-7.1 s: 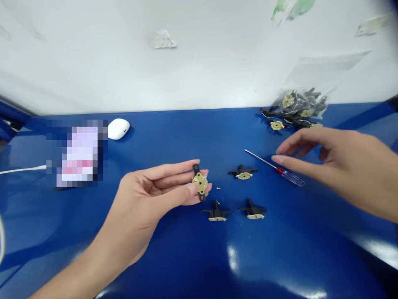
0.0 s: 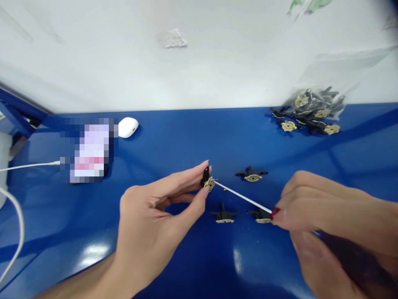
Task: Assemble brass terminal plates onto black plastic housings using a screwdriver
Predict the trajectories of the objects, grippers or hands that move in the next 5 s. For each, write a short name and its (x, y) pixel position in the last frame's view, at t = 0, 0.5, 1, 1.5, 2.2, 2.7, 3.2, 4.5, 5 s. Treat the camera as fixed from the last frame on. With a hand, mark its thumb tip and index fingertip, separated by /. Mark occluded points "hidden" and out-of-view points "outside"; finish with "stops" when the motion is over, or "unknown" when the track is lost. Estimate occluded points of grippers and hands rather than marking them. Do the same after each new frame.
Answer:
black housing with brass plate: (208, 181) (209, 182) (219, 195) (214, 195) (214, 197) (212, 204) (213, 207) (213, 197) (211, 195)
left hand: (213, 188)/(208, 166) (214, 191)/(210, 169) (228, 199)/(220, 175) (226, 194)/(223, 183) (227, 204)/(219, 198) (224, 202)/(218, 200) (229, 206)/(218, 208) (224, 203)/(218, 190) (224, 198)/(214, 188)

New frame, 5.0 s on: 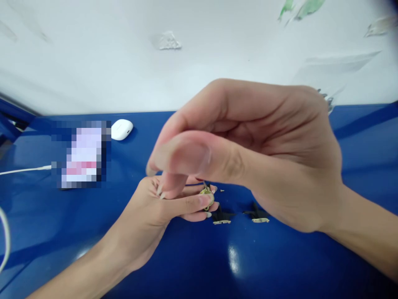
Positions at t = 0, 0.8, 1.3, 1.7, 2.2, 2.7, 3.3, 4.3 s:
screwdriver with purple and red handle: hidden hidden (262, 110) (252, 147) (252, 151) (240, 157) (236, 161) (231, 166)
black housing with brass plate: (207, 198) (201, 190) (208, 193) (187, 164) (209, 187) (204, 192) (205, 195) (207, 195)
left hand: (220, 201)/(210, 190) (216, 190)/(211, 176) (221, 200)/(207, 186) (196, 169)/(173, 165) (215, 186)/(212, 179) (212, 188)/(208, 187) (213, 196)/(209, 189) (214, 194)/(211, 185)

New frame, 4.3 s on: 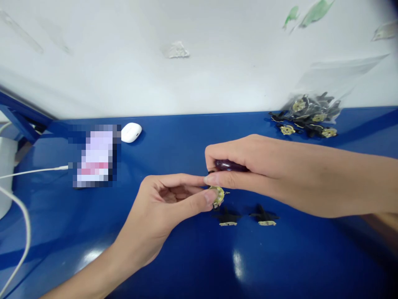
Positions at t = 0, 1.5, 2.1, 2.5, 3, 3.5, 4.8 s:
screwdriver with purple and red handle: (239, 168) (221, 155) (222, 150) (225, 146) (239, 144) (236, 148) hidden
black housing with brass plate: (216, 195) (200, 179) (197, 175) (201, 179) (211, 183) (210, 182) (230, 220)
tiny silver screw: (228, 193) (228, 193) (228, 193) (227, 192) (216, 191) (215, 191) hidden
left hand: (223, 195)/(219, 185) (210, 174)/(199, 158) (205, 168)/(205, 163) (205, 172)/(207, 171) (227, 201)/(222, 190) (223, 196)/(222, 195) (242, 244)/(230, 215)
right hand: (228, 179)/(239, 188) (190, 118)/(204, 154) (209, 134)/(237, 159) (207, 119)/(246, 152) (248, 83)/(289, 119) (247, 82)/(300, 131) unknown

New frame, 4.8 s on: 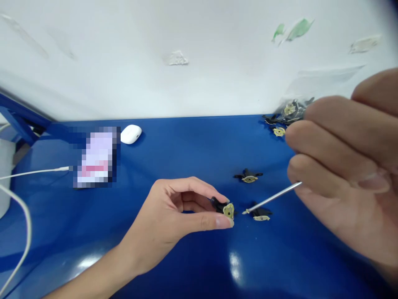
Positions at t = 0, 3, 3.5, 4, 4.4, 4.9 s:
screwdriver with purple and red handle: hidden hidden (279, 184) (276, 176) (282, 171) (280, 168)
black housing with brass plate: (226, 211) (234, 214) (233, 215) (232, 213) stops
left hand: (237, 232)/(226, 206) (246, 230)/(240, 207) (245, 230)/(238, 208) (241, 223)/(235, 204) (239, 226)/(233, 207) (238, 222)/(233, 204)

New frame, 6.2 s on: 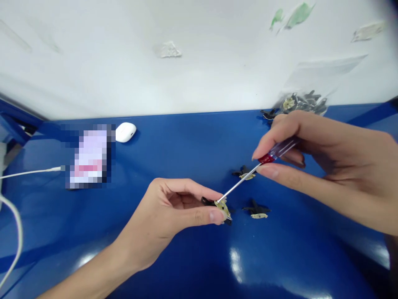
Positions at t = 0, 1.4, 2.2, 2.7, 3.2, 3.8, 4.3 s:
screwdriver with purple and red handle: (263, 162) (262, 163) (261, 167) (262, 159) (309, 158) (295, 167) (297, 172)
black housing with brass plate: (221, 208) (212, 200) (210, 194) (206, 185) (208, 178) (210, 183) (212, 193)
tiny silver screw: (217, 203) (210, 195) (209, 191) (205, 184) hidden hidden hidden
left hand: (229, 222)/(225, 202) (222, 202)/(216, 193) (219, 199)/(203, 200) (217, 194)/(204, 188) (216, 182)/(213, 167) (215, 181)/(213, 170) (223, 190)/(212, 156)
right hand: (259, 181)/(259, 163) (252, 171)/(260, 166) (247, 172)/(261, 176) (251, 167)/(261, 168) (296, 161)/(307, 159) (289, 167)/(289, 158) (216, 205)/(193, 181)

